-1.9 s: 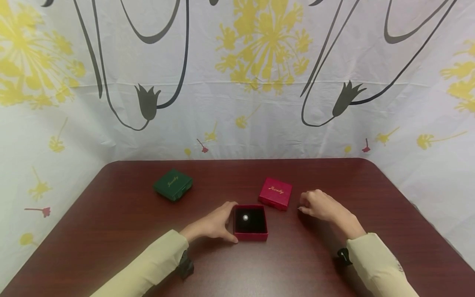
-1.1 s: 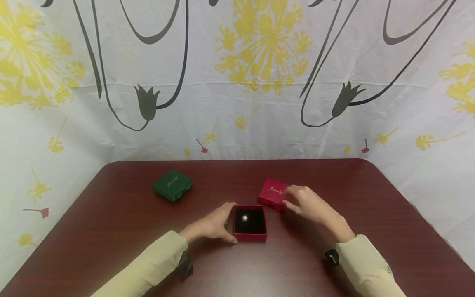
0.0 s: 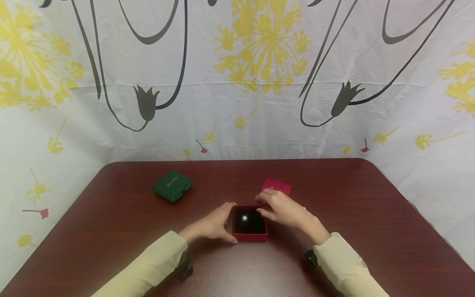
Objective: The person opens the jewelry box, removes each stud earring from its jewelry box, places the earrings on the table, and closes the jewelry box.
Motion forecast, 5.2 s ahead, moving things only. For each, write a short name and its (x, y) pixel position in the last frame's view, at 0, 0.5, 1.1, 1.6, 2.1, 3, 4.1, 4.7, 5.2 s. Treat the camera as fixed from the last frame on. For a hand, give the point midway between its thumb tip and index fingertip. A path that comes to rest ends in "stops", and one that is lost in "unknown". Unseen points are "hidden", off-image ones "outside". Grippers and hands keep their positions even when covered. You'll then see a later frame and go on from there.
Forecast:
pearl stud earring: (245, 218) (245, 218) (245, 218) (245, 218) (244, 218) (245, 218) (248, 217) (251, 214) (258, 209)
right hand: (261, 207) (254, 210) (250, 215) (250, 219) (250, 221) (249, 222) (253, 220) (255, 218) (261, 211)

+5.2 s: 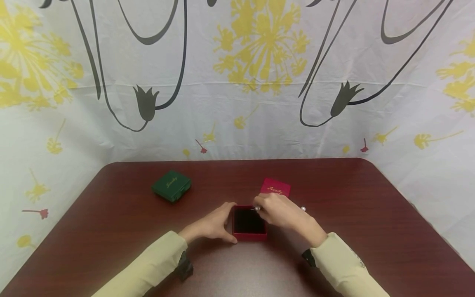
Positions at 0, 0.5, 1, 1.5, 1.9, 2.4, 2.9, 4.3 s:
pearl stud earring: (258, 209) (269, 204) (283, 203) (295, 206) (300, 209) (301, 211) (302, 212) (300, 215)
right hand: (261, 211) (273, 208) (286, 206) (299, 209) (303, 211) (306, 212) (308, 213) (304, 216)

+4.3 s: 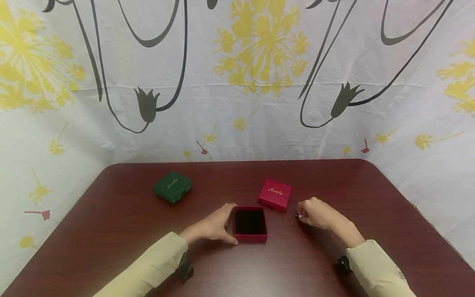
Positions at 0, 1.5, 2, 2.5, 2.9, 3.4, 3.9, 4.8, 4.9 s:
right hand: (304, 217) (301, 211) (293, 206) (284, 203) (279, 201) (280, 200) stops

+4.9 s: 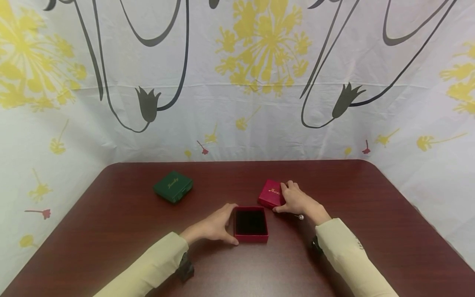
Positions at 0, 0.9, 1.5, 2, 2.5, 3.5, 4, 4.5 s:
red jewelry box lid with gold lettering: (275, 195) (277, 192) (269, 196) (262, 201) (257, 207) (250, 214) stops
right hand: (282, 198) (286, 195) (278, 198) (272, 203) (266, 209) (259, 215) (257, 217) (256, 219)

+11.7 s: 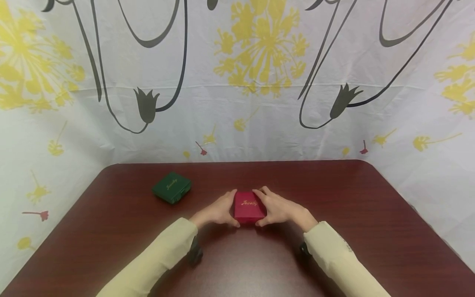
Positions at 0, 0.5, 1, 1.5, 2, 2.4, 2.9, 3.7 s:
red jewelry box lid with gold lettering: (249, 205) (246, 194) (244, 186) (244, 183) stops
red jewelry box base with black lining: (249, 222) (246, 209) (244, 200) (245, 196) (245, 197) (245, 196) (245, 196) hidden
left hand: (244, 207) (242, 196) (240, 187) (241, 185) (240, 184) (237, 185) (229, 182) (182, 179)
right hand: (258, 208) (256, 195) (254, 187) (255, 183) (256, 183) (257, 183) (256, 180) (221, 184)

